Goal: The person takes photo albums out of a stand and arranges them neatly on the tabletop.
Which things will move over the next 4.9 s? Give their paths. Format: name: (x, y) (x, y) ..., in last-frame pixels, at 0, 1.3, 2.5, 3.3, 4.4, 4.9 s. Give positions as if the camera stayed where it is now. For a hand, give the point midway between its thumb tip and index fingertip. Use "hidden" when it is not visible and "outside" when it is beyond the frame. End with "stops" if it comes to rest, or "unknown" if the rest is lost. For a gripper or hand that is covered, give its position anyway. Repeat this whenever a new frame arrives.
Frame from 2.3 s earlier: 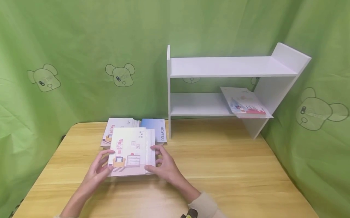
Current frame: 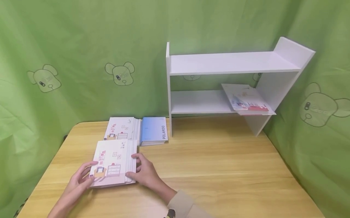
left hand: (106, 168) (106, 170) (108, 172) (108, 162) (120, 147) (130, 140)
right hand: (139, 164) (138, 168) (139, 170) (143, 162) (162, 147) (172, 140)

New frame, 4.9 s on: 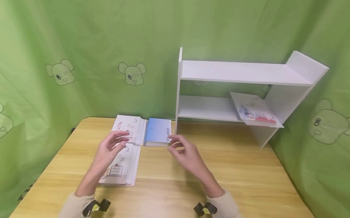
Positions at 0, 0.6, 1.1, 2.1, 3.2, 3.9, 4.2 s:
left hand: (136, 138) (146, 136) (154, 135) (178, 134) (196, 130) (211, 128) (215, 127)
right hand: (177, 142) (191, 138) (198, 136) (215, 135) (234, 135) (246, 135) (251, 134)

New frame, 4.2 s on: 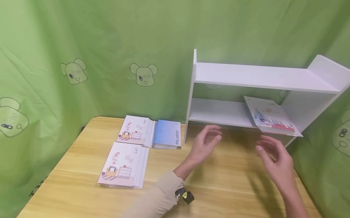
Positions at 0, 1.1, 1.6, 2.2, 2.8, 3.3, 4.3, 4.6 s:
left hand: (228, 132) (249, 131) (255, 128) (263, 126) (266, 124) (266, 122) (266, 123) (265, 125)
right hand: (266, 142) (286, 141) (295, 140) (306, 138) (307, 134) (306, 130) (300, 129) (300, 132)

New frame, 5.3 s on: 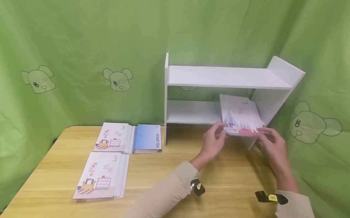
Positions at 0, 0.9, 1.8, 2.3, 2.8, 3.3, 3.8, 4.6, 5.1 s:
white photo album with blue tent illustration: (242, 115) (242, 116) (242, 122) (242, 125) (241, 128) (239, 131) (235, 134) (231, 136) (228, 138)
left hand: (235, 127) (235, 129) (234, 131) (233, 131) (232, 135) (230, 139) (226, 140) (220, 144) (217, 146)
right hand: (264, 131) (262, 130) (262, 134) (263, 137) (263, 141) (262, 143) (257, 145) (254, 146) (250, 149)

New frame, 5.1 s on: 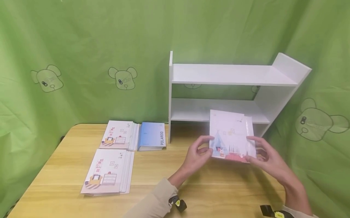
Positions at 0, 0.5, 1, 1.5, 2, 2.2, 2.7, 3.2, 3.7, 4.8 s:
white photo album with blue tent illustration: (232, 136) (227, 139) (221, 139) (218, 140) (214, 142) (212, 142) (206, 144) (201, 145) (196, 147) (189, 149)
left hand: (221, 144) (216, 146) (211, 148) (207, 149) (203, 149) (201, 150) (196, 152) (191, 154) (187, 156) (179, 159)
right hand: (254, 146) (249, 149) (244, 149) (240, 150) (236, 150) (234, 151) (227, 151) (222, 153) (217, 155) (209, 157)

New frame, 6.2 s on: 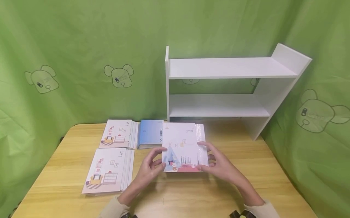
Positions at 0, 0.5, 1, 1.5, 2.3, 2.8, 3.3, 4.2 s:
white photo album with blue tent illustration: (184, 147) (181, 149) (178, 150) (175, 151) (168, 155) (164, 157) (160, 159) (156, 164)
left hand: (174, 156) (171, 157) (168, 159) (165, 159) (159, 163) (155, 165) (152, 167) (149, 171)
right hand: (205, 154) (202, 156) (198, 157) (195, 159) (189, 161) (184, 163) (181, 165) (177, 168)

